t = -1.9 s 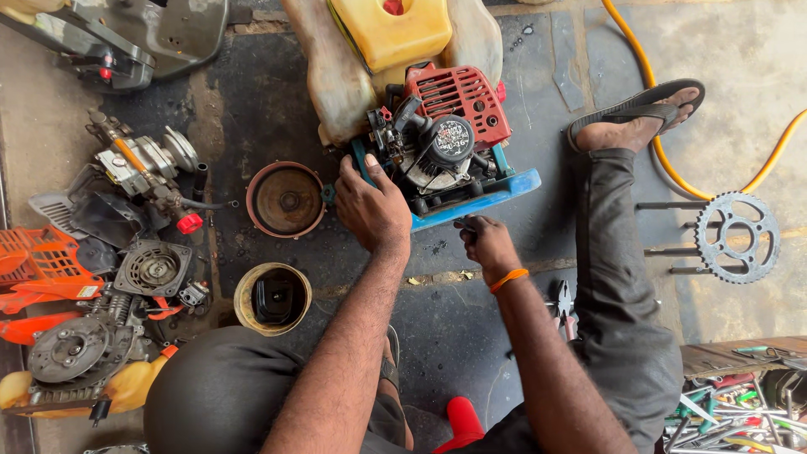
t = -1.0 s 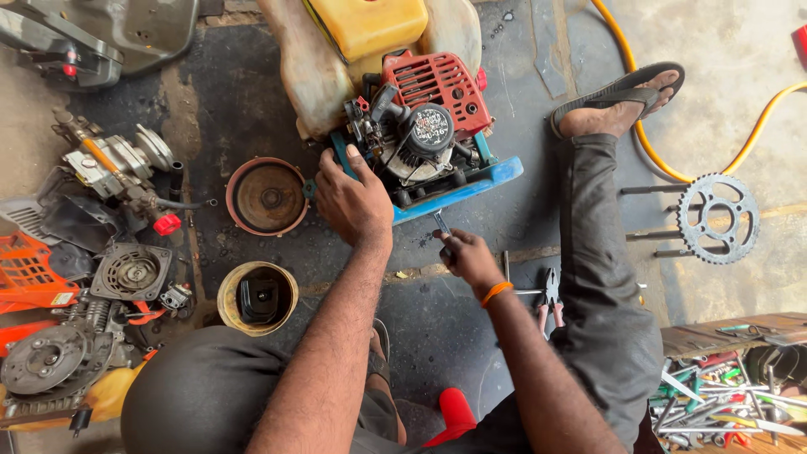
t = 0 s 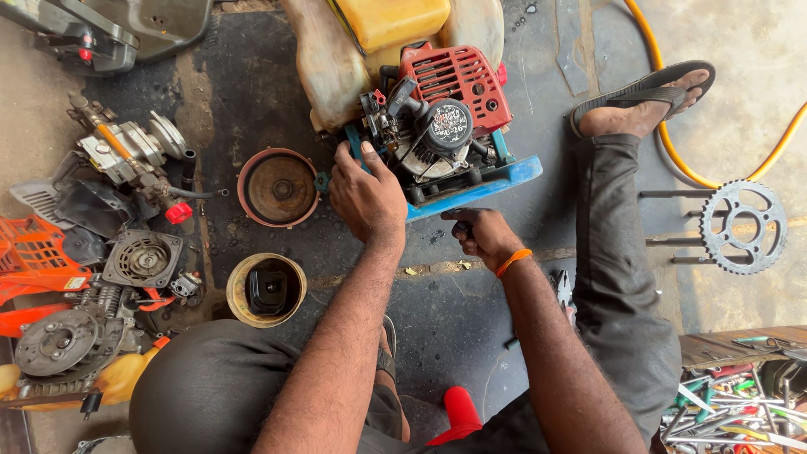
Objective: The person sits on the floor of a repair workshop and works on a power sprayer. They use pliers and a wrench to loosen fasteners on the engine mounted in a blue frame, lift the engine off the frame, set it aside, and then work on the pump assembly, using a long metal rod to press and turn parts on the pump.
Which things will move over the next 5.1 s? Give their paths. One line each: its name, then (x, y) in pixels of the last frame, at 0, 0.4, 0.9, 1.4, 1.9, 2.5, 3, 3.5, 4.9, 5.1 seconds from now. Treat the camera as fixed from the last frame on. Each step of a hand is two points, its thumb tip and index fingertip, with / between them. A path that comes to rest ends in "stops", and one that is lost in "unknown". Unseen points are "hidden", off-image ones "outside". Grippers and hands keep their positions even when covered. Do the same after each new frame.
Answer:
small silver open-ended wrench: (446, 216) (443, 217) (418, 234) (413, 230) (406, 224) (456, 220) (442, 227) (441, 223) (418, 228) (473, 218)
left hand: (363, 148)/(344, 145) (366, 148)/(347, 145) (367, 151)/(347, 148) (347, 147)/(333, 150) (338, 143)/(327, 148) (369, 145)/(350, 147) stops
right hand: (462, 220)/(441, 216) (454, 214)/(437, 216) (397, 243)/(424, 235) (466, 205)/(474, 210) (384, 228)/(390, 240) (454, 234)/(474, 218) (432, 232)/(444, 234) (444, 228)/(452, 237) (404, 229)/(401, 242) (466, 224)/(475, 224)

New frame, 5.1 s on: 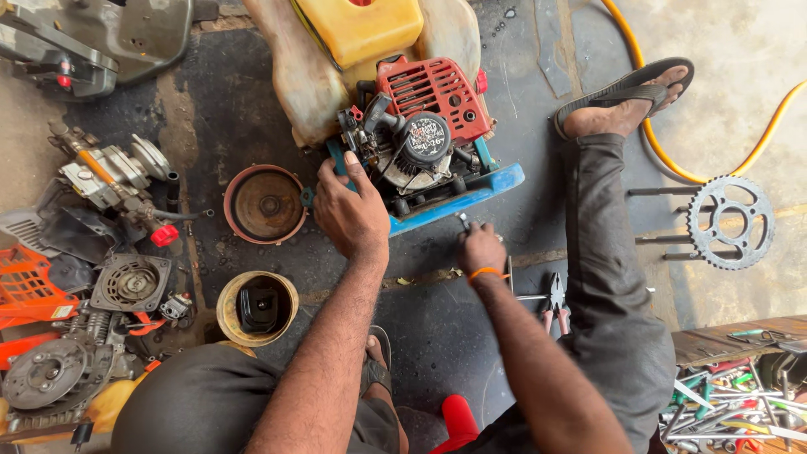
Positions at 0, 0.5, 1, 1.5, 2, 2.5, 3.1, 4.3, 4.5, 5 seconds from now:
small silver open-ended wrench: (464, 223) (474, 241) (486, 262) stops
right hand: (458, 229)/(468, 229) (459, 228)/(461, 235) (423, 208)/(415, 214) (430, 213)/(423, 207) (432, 211)/(422, 220) (436, 207)/(415, 215) (432, 206)/(413, 215) (416, 217)/(411, 223) (420, 222)/(424, 221) (422, 214)/(411, 225)

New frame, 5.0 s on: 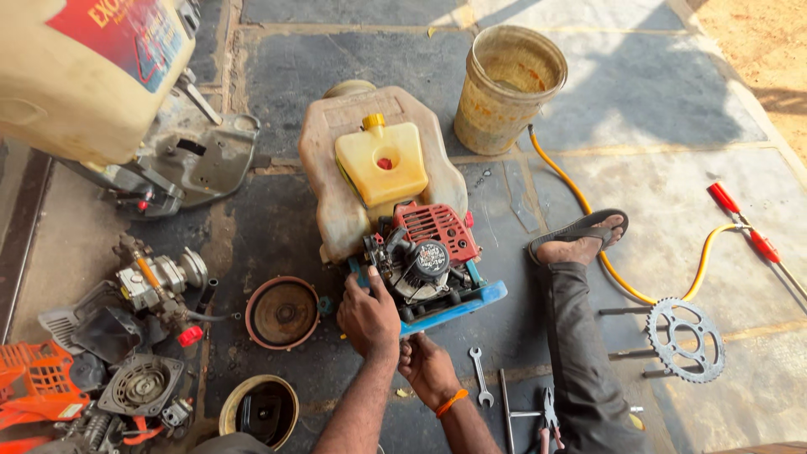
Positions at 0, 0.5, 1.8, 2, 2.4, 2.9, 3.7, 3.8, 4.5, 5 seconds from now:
right hand: (419, 330)/(409, 340) (416, 328)/(410, 333) (416, 330)/(409, 342) (409, 332)/(402, 341) (411, 336)/(409, 337) (408, 334)/(404, 339) (409, 334)/(405, 341) (406, 338)/(410, 336) (405, 331)/(403, 334) (405, 328)/(389, 343)

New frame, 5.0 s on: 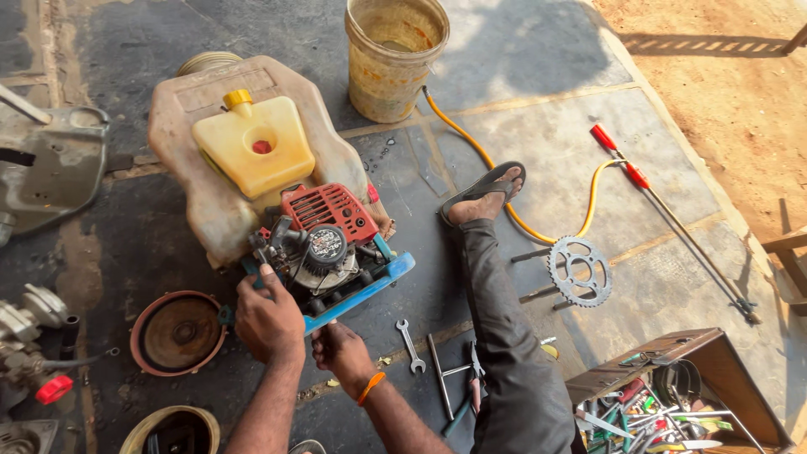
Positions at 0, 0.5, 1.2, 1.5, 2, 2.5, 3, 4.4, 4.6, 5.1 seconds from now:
right hand: (331, 315)/(318, 334) (320, 328)/(321, 325) (388, 289)/(378, 302) (382, 290)/(378, 298) (392, 288)/(380, 302) (381, 295)/(387, 292) (388, 287)/(380, 300) (390, 289)/(380, 301) (379, 293)/(381, 295) (389, 290)/(381, 302)

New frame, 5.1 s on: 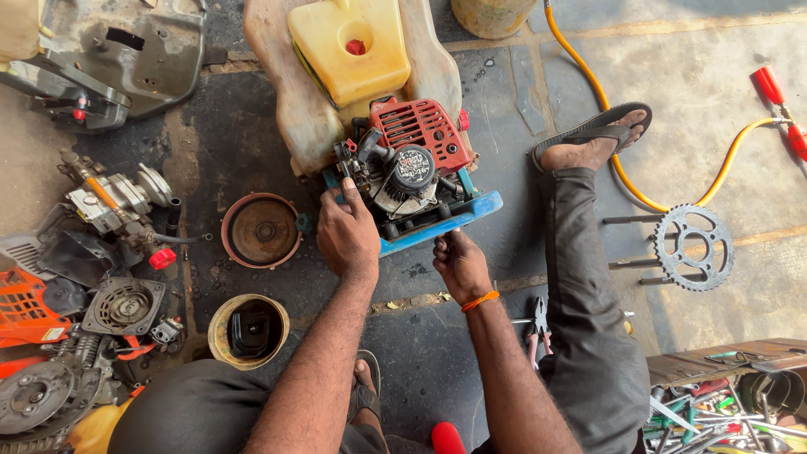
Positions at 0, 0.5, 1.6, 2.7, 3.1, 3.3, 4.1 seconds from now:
left hand: (349, 183)/(342, 196) (349, 183)/(341, 194) (346, 182)/(339, 193) (405, 218)/(414, 223) (262, 180)/(284, 166) (265, 206)/(277, 209) (310, 203)/(303, 210)
right hand: (456, 227)/(445, 238) (458, 225)/(445, 238) (452, 241)/(450, 246) (455, 230)/(455, 220) (492, 272)/(488, 276) (487, 295)/(494, 294) (508, 277)/(505, 282)

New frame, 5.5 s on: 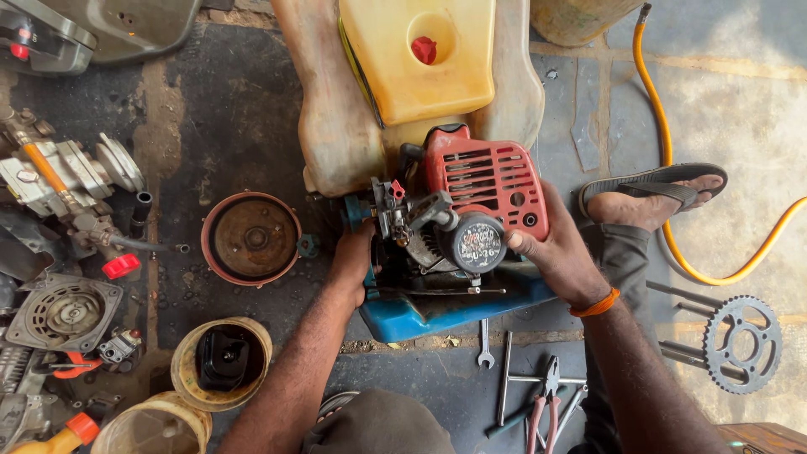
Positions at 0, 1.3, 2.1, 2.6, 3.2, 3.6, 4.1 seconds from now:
engine and pump assembly with red cover: (460, 214) (514, 196) (514, 190) (505, 176) (622, 357) (496, 371) (469, 365)
left hand: (370, 223)/(372, 220) (382, 214)/(389, 231) (416, 225)/(371, 194) (411, 200)/(363, 160) (424, 336)/(399, 284) (412, 310)/(405, 327) (388, 294)/(387, 328)
right hand: (509, 239)/(517, 175) (619, 183)/(584, 162) (609, 165)/(560, 152) (589, 165)/(545, 160) (756, 328)/(691, 296) (598, 343)/(529, 336) (553, 306)/(503, 333)

